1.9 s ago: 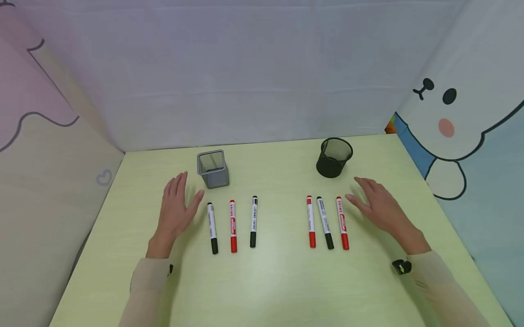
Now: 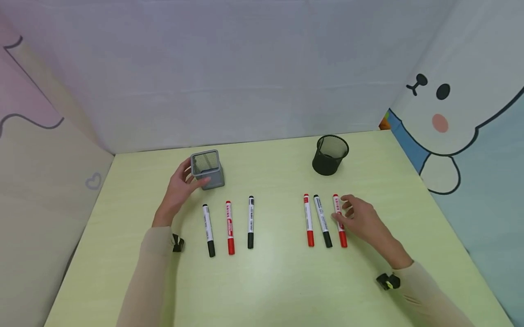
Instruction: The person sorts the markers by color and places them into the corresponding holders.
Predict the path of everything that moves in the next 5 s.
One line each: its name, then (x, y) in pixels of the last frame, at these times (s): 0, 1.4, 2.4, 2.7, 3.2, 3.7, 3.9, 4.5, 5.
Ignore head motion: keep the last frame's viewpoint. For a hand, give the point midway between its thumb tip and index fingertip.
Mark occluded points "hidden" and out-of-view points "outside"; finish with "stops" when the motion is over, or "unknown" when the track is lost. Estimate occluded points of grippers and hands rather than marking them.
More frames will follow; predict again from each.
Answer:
red-capped white marker: (340, 221) (339, 219) (329, 200) (321, 193) (305, 179) (293, 170) (289, 166) (275, 158) (263, 151)
right hand: (335, 209) (335, 210) (327, 188) (319, 183) (305, 170) (294, 161) (289, 159) (276, 149) (264, 143)

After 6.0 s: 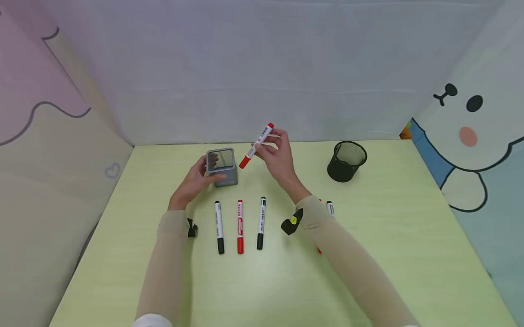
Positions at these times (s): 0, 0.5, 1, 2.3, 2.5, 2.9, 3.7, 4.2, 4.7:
red-capped white marker: (256, 145) (247, 144) (234, 148) (214, 170) (214, 169) (216, 170) stops
right hand: (260, 138) (251, 137) (234, 143) (209, 166) (209, 168) (212, 169) (230, 179) (244, 187) (259, 188)

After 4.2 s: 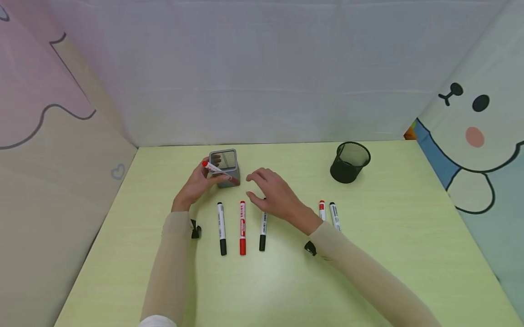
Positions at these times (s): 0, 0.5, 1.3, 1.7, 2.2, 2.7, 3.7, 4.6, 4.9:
red-capped white marker: (323, 216) (323, 216) (323, 216) (323, 216) (323, 216) (324, 226) (323, 226) (318, 206) (314, 196)
right hand: (247, 188) (261, 189) (290, 197) (305, 204) (316, 212) (318, 217) (318, 217) (316, 197) (312, 189)

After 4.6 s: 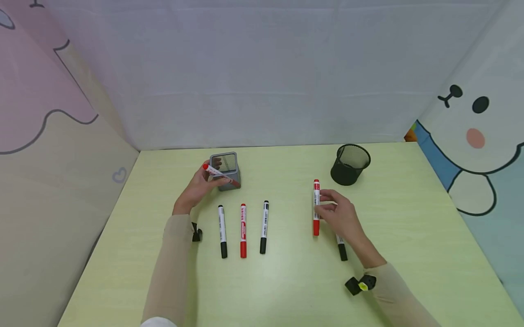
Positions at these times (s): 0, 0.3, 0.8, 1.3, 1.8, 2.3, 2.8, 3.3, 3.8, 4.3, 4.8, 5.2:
red-capped white marker: (316, 208) (312, 198) (304, 190) (298, 185) (289, 177) (278, 170) (270, 163) (261, 158) (257, 153) (249, 148) (239, 146) (232, 150)
right hand: (316, 200) (312, 191) (305, 183) (297, 177) (289, 170) (278, 165) (270, 159) (262, 153) (256, 149) (248, 145) (240, 143) (230, 147)

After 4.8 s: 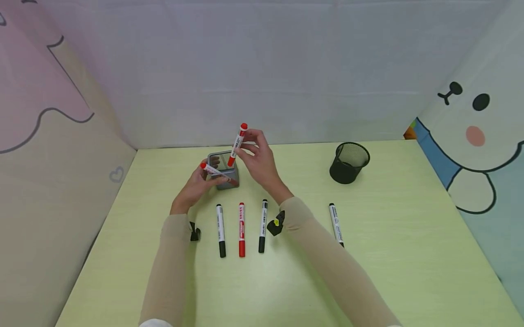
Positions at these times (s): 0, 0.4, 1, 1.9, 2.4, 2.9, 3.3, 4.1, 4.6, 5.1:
red-capped white marker: (237, 145) (230, 149) (220, 160) (215, 166) (217, 162) (220, 165) stops
right hand: (238, 142) (228, 146) (217, 155) (212, 165) (214, 168) (218, 169) (221, 173) (230, 187) (235, 196) (239, 203)

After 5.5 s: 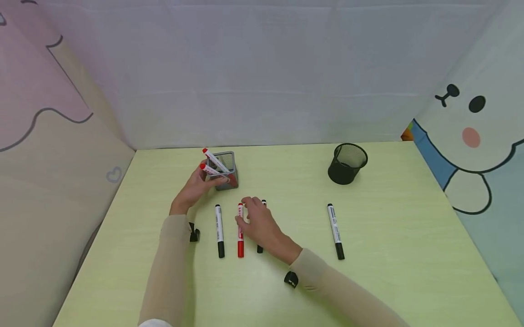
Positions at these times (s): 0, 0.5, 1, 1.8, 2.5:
red-capped white marker: (241, 231) (241, 231) (240, 231) (243, 229) (243, 220)

